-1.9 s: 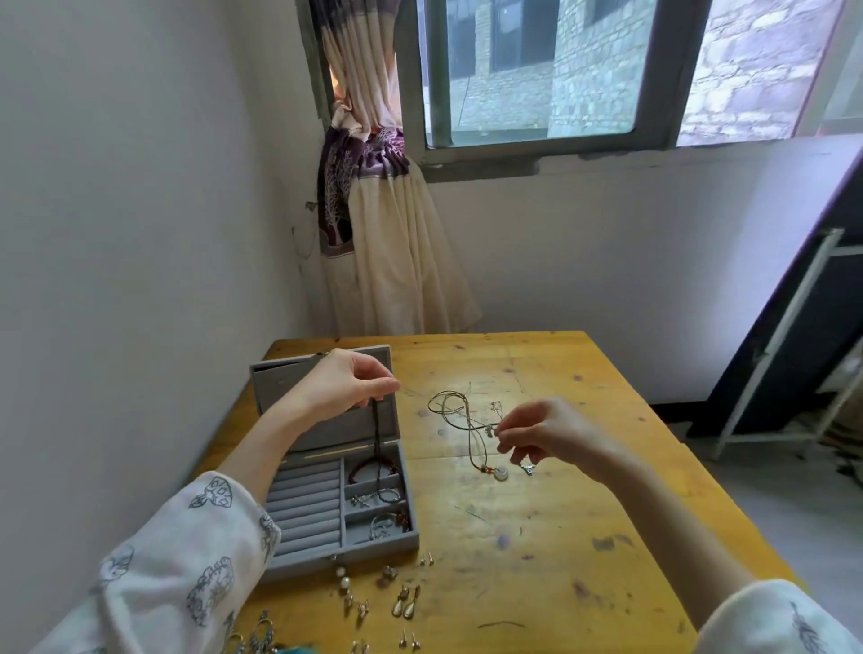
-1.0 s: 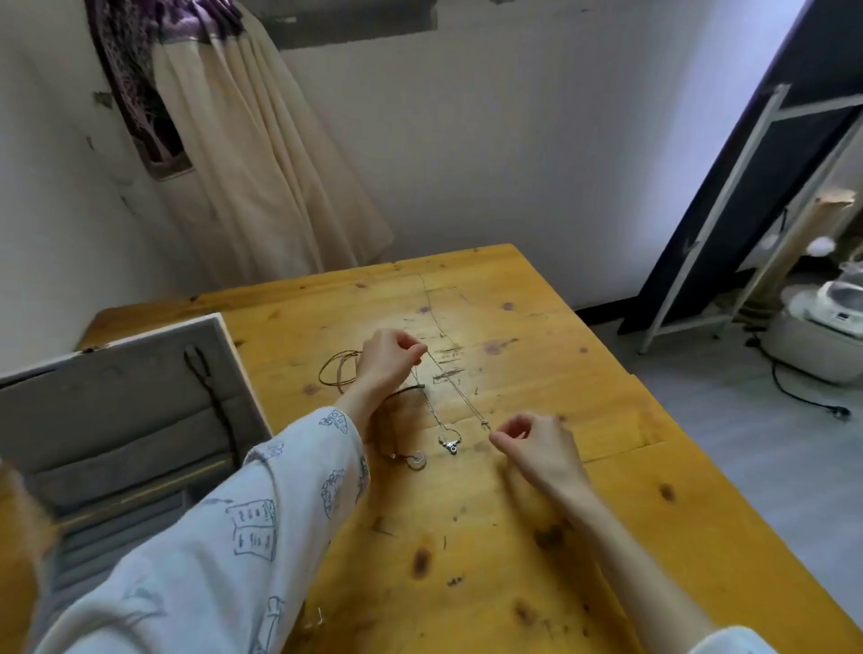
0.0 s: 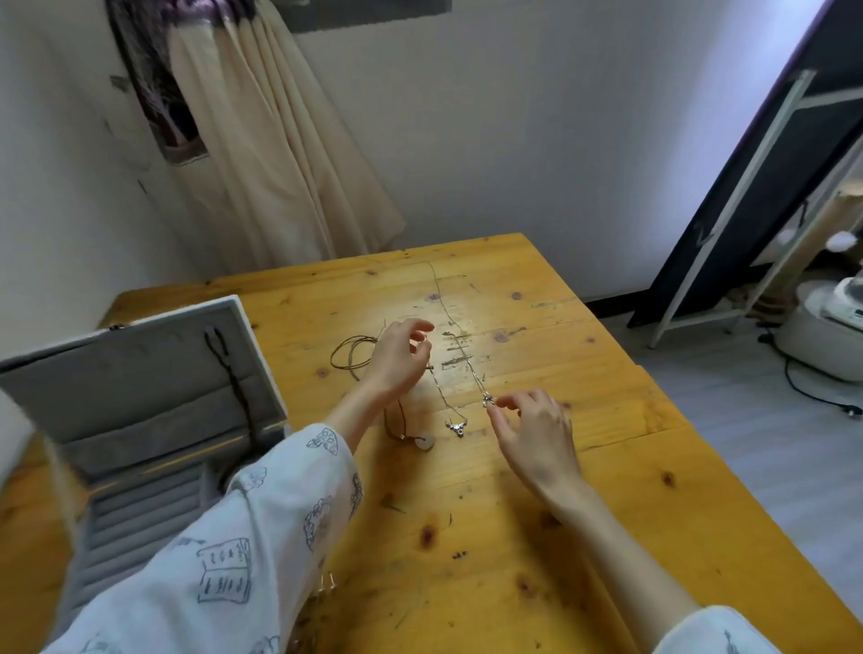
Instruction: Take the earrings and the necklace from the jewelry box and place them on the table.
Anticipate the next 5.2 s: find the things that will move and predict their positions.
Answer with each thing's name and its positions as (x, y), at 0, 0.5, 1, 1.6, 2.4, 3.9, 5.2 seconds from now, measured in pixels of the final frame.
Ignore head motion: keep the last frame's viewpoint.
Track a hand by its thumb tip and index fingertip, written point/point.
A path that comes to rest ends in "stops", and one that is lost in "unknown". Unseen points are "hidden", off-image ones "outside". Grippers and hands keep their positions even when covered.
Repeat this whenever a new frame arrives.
reddish-brown cord necklace: (236, 384) (236, 384) (250, 414) (195, 382) (152, 471) (515, 361) (545, 373)
left hand: (428, 338)/(433, 326) (234, 430)/(242, 394) (182, 453)/(180, 400) (173, 449)/(188, 406) outside/(5, 340) (438, 309)/(440, 297) (469, 349)/(474, 334)
right hand: (489, 403)/(493, 397) (317, 417)/(328, 396) (215, 359)/(232, 355) (146, 308)/(141, 311) (12, 362)/(3, 383) (591, 406)/(588, 409) (595, 411)/(589, 405)

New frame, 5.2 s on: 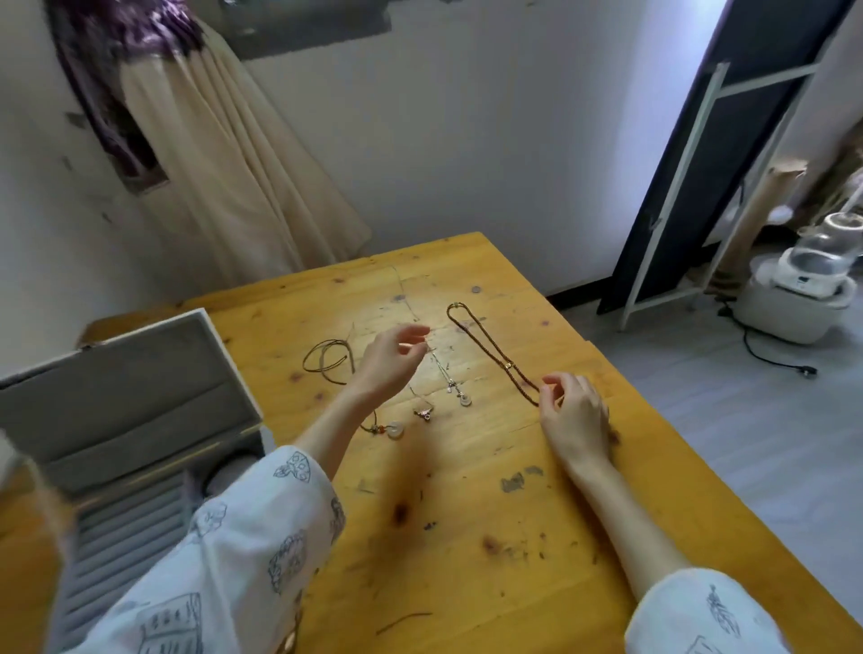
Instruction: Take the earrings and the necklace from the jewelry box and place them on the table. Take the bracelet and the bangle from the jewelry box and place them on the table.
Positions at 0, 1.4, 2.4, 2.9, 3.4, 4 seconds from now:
grey box divider: (228, 493) (228, 493) (218, 511) (211, 488) (240, 436) (227, 480)
red bead bracelet: (197, 494) (197, 494) (197, 494) (197, 494) (225, 492) (80, 515)
left hand: (424, 339)/(429, 325) (179, 547)/(168, 498) (178, 548)/(166, 497) (154, 490)/(171, 473) (210, 459)/(211, 466) (52, 507)/(70, 498)
right hand: (546, 385)/(541, 381) (233, 490)/(239, 483) (202, 505)/(207, 499) (209, 479)/(201, 484) (235, 434)/(226, 435) (215, 456)/(202, 457)

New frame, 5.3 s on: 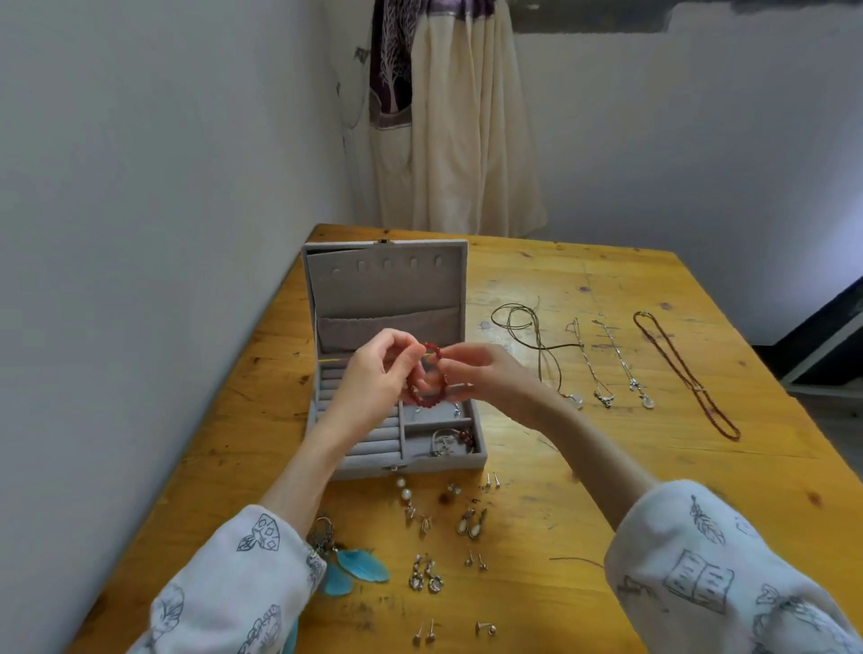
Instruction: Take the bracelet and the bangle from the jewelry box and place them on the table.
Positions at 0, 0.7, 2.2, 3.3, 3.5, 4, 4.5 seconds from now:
red bead bracelet: (425, 375) (589, 460) (582, 458) stops
thin silver bangle: hidden hidden (433, 410) (561, 451) (610, 489) (677, 464) (684, 467)
left hand: (419, 345)/(426, 349) (552, 439)/(552, 437) (381, 416)/(386, 385) (526, 446)/(532, 436) (577, 477)/(580, 478) (644, 441)/(652, 446) (648, 426)/(638, 429)
right hand: (436, 366)/(425, 363) (606, 445)/(598, 445) (451, 394)/(452, 394) (591, 451)/(584, 443) (639, 484)/(639, 488) (706, 457)/(693, 459) (712, 451)/(703, 450)

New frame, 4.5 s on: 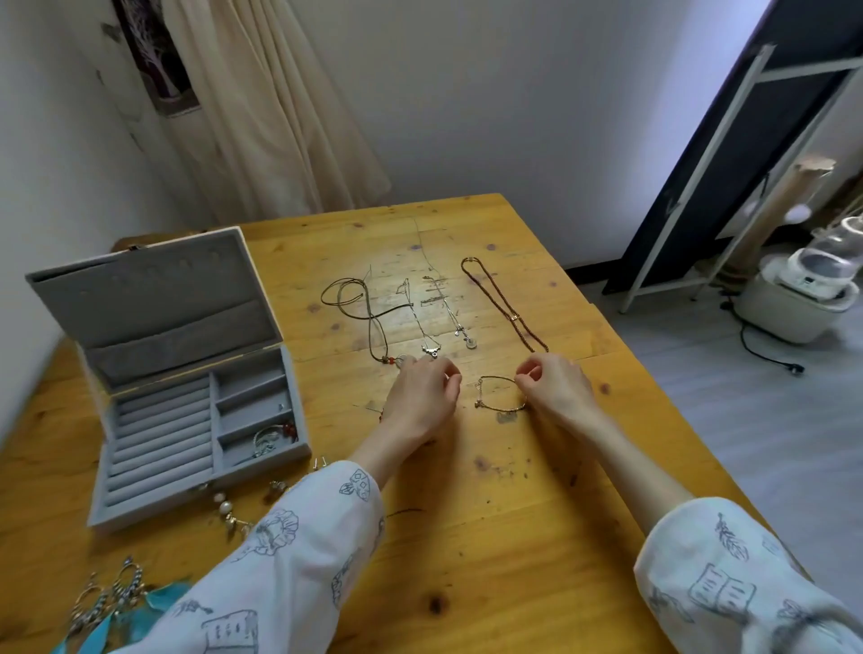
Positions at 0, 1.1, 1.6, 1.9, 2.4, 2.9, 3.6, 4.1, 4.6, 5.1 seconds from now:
silver bangle with red beads: (274, 437) hidden (236, 424) (224, 397) (289, 387) (441, 460) (528, 458) stops
thin dark string bracelet: hidden hidden (227, 452) (219, 429) (220, 446) (344, 494) (418, 508) (392, 503) (412, 524) (400, 522)
left hand: (455, 368)/(454, 372) (198, 442)/(192, 406) (177, 434)/(193, 406) (220, 411)/(233, 381) (219, 451)/(229, 427) (349, 476)/(367, 473) (421, 499)/(437, 484) (400, 499)/(401, 492) (407, 515)/(408, 522) (402, 502)/(403, 505)
right hand: (518, 373)/(515, 373) (258, 433)/(260, 440) (224, 399)/(225, 409) (207, 384)/(204, 394) (277, 369)/(272, 375) (421, 460)/(419, 457) (540, 427)/(539, 417) (415, 525)/(401, 520) (418, 521)/(417, 524) (422, 501)/(419, 506)

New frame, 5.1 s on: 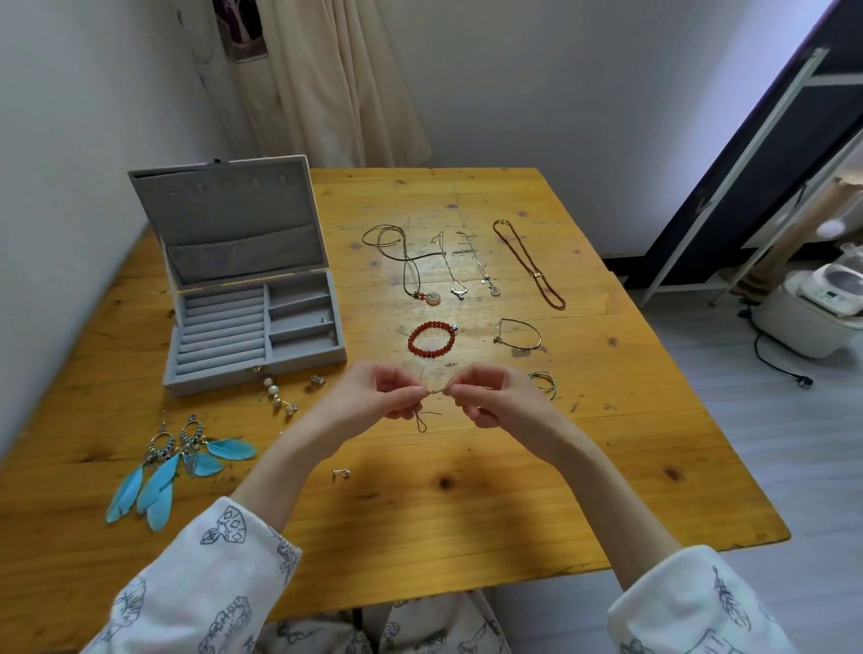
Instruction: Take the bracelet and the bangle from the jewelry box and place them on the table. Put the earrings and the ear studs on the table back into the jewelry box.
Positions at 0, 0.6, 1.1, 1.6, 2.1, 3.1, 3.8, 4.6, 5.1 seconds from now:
blue feather earring: (144, 480) (144, 480) (144, 480) (144, 480) (144, 480) (144, 480) (173, 479) (137, 453) (107, 442)
blue feather earring: (209, 452) (209, 452) (209, 452) (209, 452) (209, 452) (209, 452) (200, 457) (154, 425) (158, 400)
left hand: (429, 390)/(429, 394) (423, 378)/(434, 385) (429, 407)/(446, 387) (431, 394)/(442, 382) (408, 390)/(415, 386) (226, 410)/(242, 401) (150, 410)/(153, 402) (111, 386)/(116, 386) (75, 362)/(82, 367)
right hand: (446, 391)/(442, 395) (446, 403)/(441, 401) (424, 415)/(412, 407) (428, 418)/(419, 413) (445, 390)/(447, 394) (293, 407)/(293, 408) (190, 410)/(193, 406) (155, 373)/(149, 377) (161, 340)/(154, 352)

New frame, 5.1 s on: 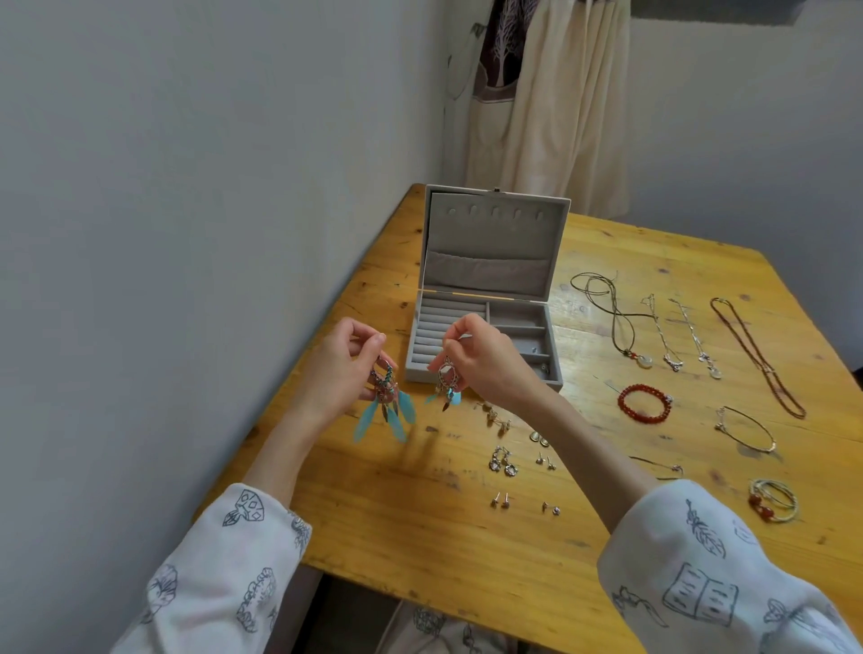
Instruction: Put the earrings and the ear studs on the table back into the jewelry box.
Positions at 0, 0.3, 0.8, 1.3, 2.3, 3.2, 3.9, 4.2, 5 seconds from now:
blue feather earring: (383, 405) (381, 404) (601, 412) outside (858, 518) outside outside outside hidden
blue feather earring: (449, 387) (436, 392) (676, 403) outside outside outside outside hidden hidden
pearl ear stud: hidden hidden hidden hidden hidden hidden (485, 393) (486, 394) (435, 293)
pearl ear stud: hidden hidden hidden hidden hidden hidden hidden (504, 396) (464, 301)
left hand: (380, 332)/(381, 337) (388, 331)/(386, 340) (624, 332)/(618, 341) outside outside/(861, 462) (556, 399)/(571, 395) (468, 398)/(481, 380) (476, 394)/(483, 378) (436, 293)/(433, 289)
right hand: (445, 334)/(443, 343) (441, 343)/(444, 351) (685, 361)/(690, 365) outside outside (606, 430)/(593, 422) (488, 389)/(488, 388) (506, 386)/(505, 388) (463, 297)/(463, 295)

